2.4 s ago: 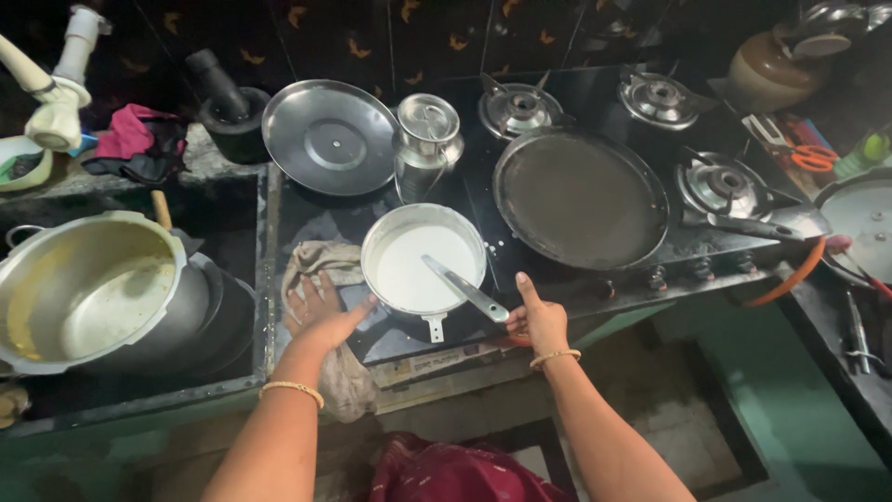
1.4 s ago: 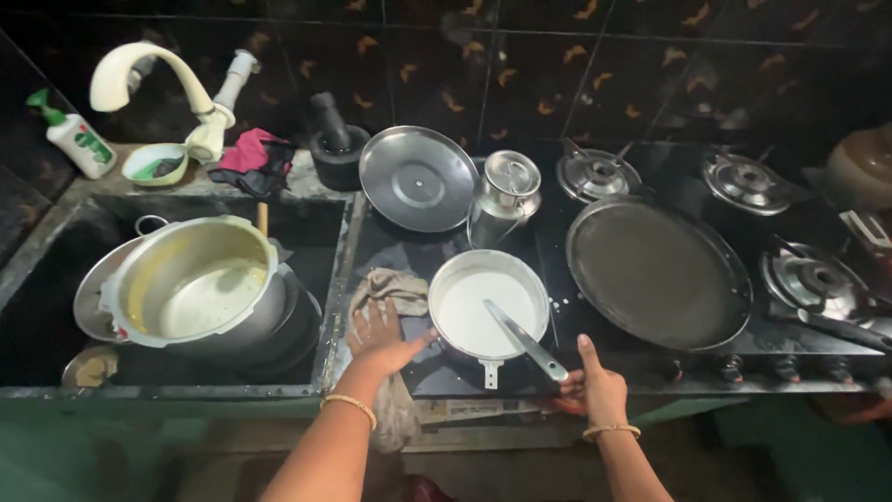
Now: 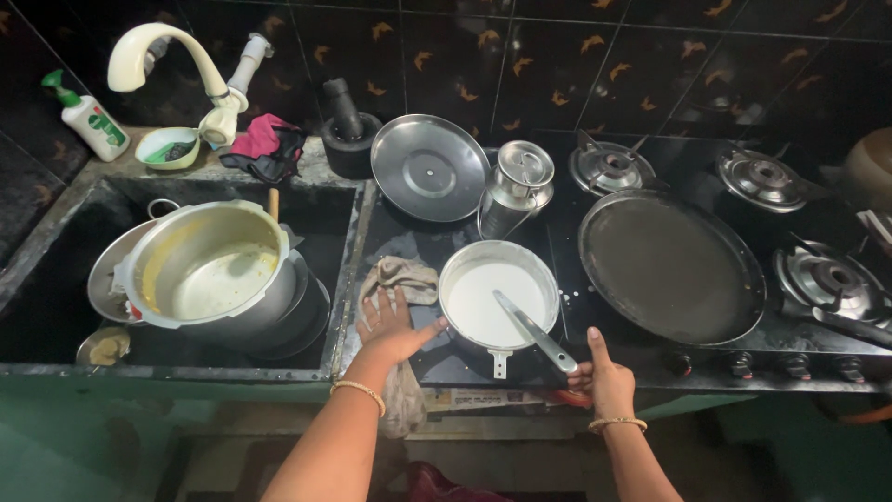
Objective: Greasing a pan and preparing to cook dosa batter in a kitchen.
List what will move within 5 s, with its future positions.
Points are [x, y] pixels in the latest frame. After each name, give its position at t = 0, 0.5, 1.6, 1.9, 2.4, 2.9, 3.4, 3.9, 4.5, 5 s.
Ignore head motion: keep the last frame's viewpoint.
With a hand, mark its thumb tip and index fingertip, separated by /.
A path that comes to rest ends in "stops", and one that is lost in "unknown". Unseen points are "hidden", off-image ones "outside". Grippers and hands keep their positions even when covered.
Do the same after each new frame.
steel ladle: [528, 323] [528, 323] [528, 323] [528, 323] [528, 323] [528, 323] [528, 323] [528, 323] [514, 320] [547, 298]
right hand: [594, 331]/[578, 370] [595, 330]/[579, 367] [594, 328]/[575, 366] [593, 330]/[574, 368] [591, 328]/[573, 366] [591, 329]/[572, 367] [591, 329]/[573, 367] [593, 329]/[561, 365] [531, 339]/[534, 354] [581, 333]/[582, 328]

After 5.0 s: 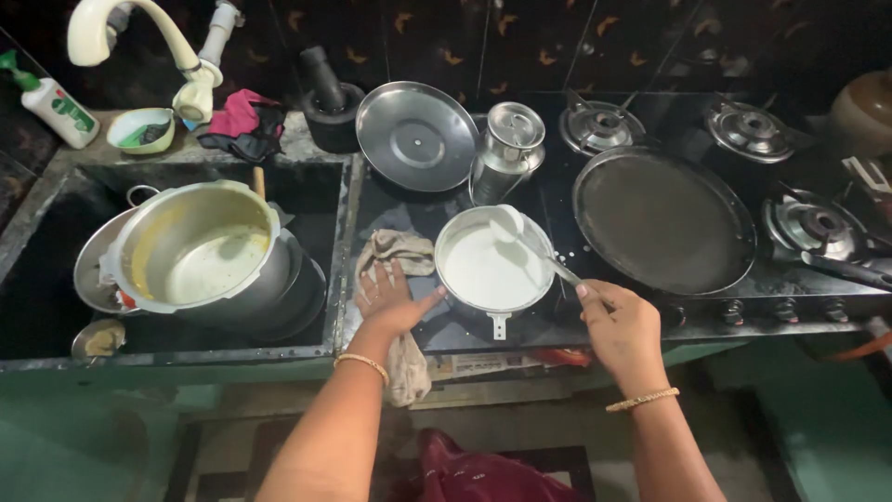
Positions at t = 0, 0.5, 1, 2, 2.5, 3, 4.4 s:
steel ladle: [546, 257] [520, 296] [564, 255] [523, 301] [550, 283] [562, 285] [540, 282]
left hand: [446, 294]/[393, 260] [447, 292]/[394, 261] [445, 293]/[393, 261] [446, 294]/[393, 262] [446, 293]/[406, 264] [476, 330]/[431, 264] [476, 309]/[432, 264]
right hand: [581, 288]/[582, 284] [561, 304]/[554, 315] [602, 290]/[598, 284] [573, 308]/[565, 319] [596, 303]/[588, 304] [600, 303]/[591, 304] [569, 298]/[563, 298]

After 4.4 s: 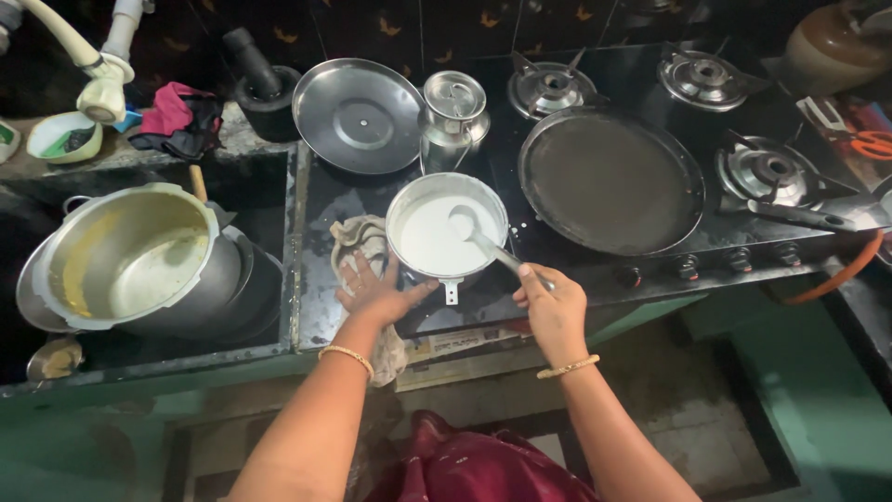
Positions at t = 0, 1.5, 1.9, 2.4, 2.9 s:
steel ladle: [499, 254] [486, 266] [486, 266] [487, 265] [548, 218]
right hand: [524, 268]/[520, 269] [523, 298]/[514, 298] [516, 297]/[515, 302] [520, 292]/[521, 301] [595, 258]/[591, 268]

